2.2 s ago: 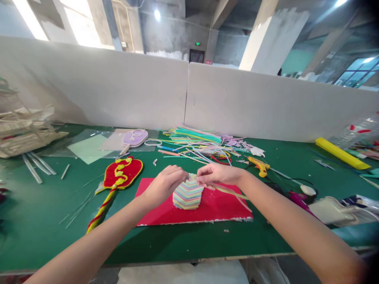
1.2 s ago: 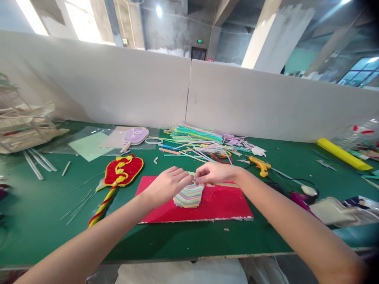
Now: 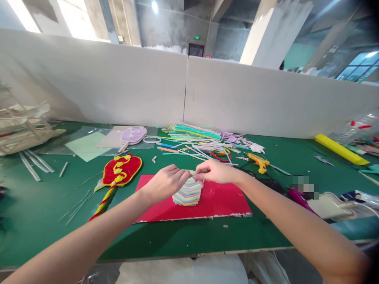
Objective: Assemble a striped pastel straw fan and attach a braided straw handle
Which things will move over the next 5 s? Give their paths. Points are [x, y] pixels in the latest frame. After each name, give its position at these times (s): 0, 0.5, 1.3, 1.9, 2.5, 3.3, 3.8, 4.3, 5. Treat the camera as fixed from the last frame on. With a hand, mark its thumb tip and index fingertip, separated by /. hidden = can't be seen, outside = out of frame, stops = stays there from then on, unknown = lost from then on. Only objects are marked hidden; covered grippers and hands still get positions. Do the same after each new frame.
bunch of pastel pipe cleaners: [213, 177] [213, 174] [216, 186] [217, 181] [215, 184] [213, 179] [212, 179] [214, 188] [213, 184]
left hand: [186, 177]/[186, 182] [189, 178]/[193, 173] [186, 183]/[192, 181] [189, 187]/[188, 189] [187, 186]/[188, 187] [190, 183]/[187, 193] [190, 189]/[191, 181] [187, 188]/[194, 186] [191, 185]/[190, 197]
right hand: [194, 178]/[197, 182] [195, 181]/[198, 185] [198, 181]/[198, 187] [195, 184]/[196, 188] [196, 185]/[195, 185] [196, 180]/[198, 185] [196, 185]/[198, 187] [198, 185]/[203, 190] [197, 185]/[201, 187]

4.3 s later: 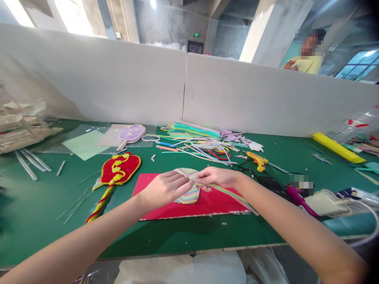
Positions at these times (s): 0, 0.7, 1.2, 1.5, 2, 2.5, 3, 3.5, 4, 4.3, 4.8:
bunch of pastel pipe cleaners: [213, 186] [212, 182] [210, 179] [210, 180] [207, 182] [208, 178] [207, 180] [213, 188] [206, 180] [206, 174] [204, 169]
left hand: [186, 187]/[193, 184] [190, 183]/[189, 195] [189, 184]/[190, 178] [186, 186]/[188, 186] [186, 186]/[190, 184] [177, 181]/[182, 179] [168, 176]/[175, 177] [184, 182]/[187, 182] [185, 186]/[184, 199] [174, 164]/[180, 180] [170, 164]/[172, 166]
right hand: [197, 183]/[202, 189] [196, 183]/[200, 185] [196, 181]/[200, 182] [195, 186]/[198, 187] [201, 190]/[204, 191] [219, 177]/[220, 182] [229, 176]/[228, 176] [197, 180]/[196, 191] [195, 186]/[193, 191] [194, 179]/[199, 185] [200, 169]/[202, 175]

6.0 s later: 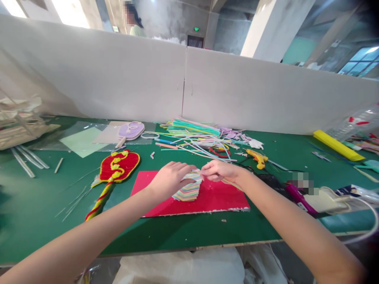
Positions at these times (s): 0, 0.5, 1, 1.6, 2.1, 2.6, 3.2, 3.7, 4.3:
bunch of pastel pipe cleaners: [204, 174] [202, 175] [201, 178] [202, 183] [200, 181] [199, 175] [197, 178] [199, 174] [199, 181]
left hand: [193, 177]/[194, 173] [189, 179]/[190, 181] [192, 177]/[190, 185] [186, 182]/[189, 183] [191, 183]/[189, 192] [186, 176]/[190, 178] [188, 182]/[185, 187] [187, 179]/[188, 180] [191, 181]/[188, 190]
right hand: [200, 174]/[205, 180] [198, 178]/[200, 185] [197, 178]/[199, 185] [201, 183]/[206, 190] [199, 182]/[197, 183] [196, 176]/[200, 183] [195, 178]/[194, 181] [196, 177]/[200, 184] [195, 181]/[199, 186]

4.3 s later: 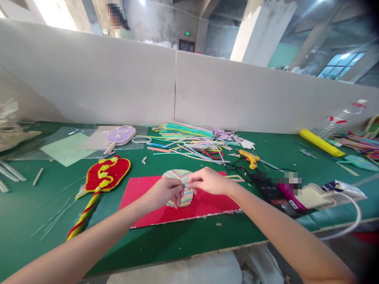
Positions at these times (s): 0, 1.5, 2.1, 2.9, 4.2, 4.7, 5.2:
left hand: [184, 186]/[181, 195] [179, 185]/[177, 196] [175, 189]/[177, 189] [178, 189]/[181, 189] [187, 190]/[183, 198] [179, 194]/[180, 195] [185, 189]/[184, 198]
right hand: [188, 185]/[192, 191] [188, 185]/[186, 189] [205, 183]/[206, 185] [198, 176]/[196, 186] [190, 188]/[192, 194] [191, 193]/[195, 203] [192, 187]/[190, 192]

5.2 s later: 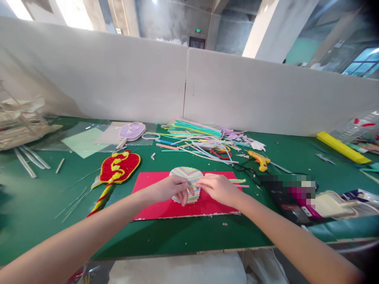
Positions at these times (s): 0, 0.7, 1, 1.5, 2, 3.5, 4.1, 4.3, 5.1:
bunch of pastel pipe cleaners: [197, 185] [195, 187] [196, 182] [197, 187] [196, 186] [194, 172] stops
left hand: [192, 187]/[191, 195] [191, 188]/[188, 199] [189, 186]/[191, 184] [193, 192]/[194, 190] [193, 190]/[190, 189] [190, 175]/[191, 183] [190, 177]/[188, 185] [191, 176]/[189, 186] [188, 177]/[187, 177]
right hand: [200, 185]/[197, 190] [201, 187]/[195, 192] [196, 183]/[199, 191] [197, 190]/[207, 197] [196, 189]/[201, 197] [197, 166]/[195, 175] [197, 164]/[195, 173] stops

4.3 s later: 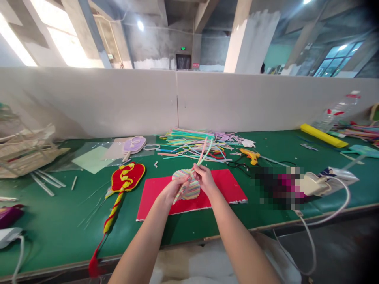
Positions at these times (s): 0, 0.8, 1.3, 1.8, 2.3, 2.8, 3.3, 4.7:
left hand: [190, 175]/[190, 183] [189, 177]/[188, 178] [193, 175]/[194, 182] [192, 171]/[196, 179] [190, 177]/[192, 179] [194, 175]/[195, 179] [194, 175]/[195, 179] [195, 178]/[193, 177]

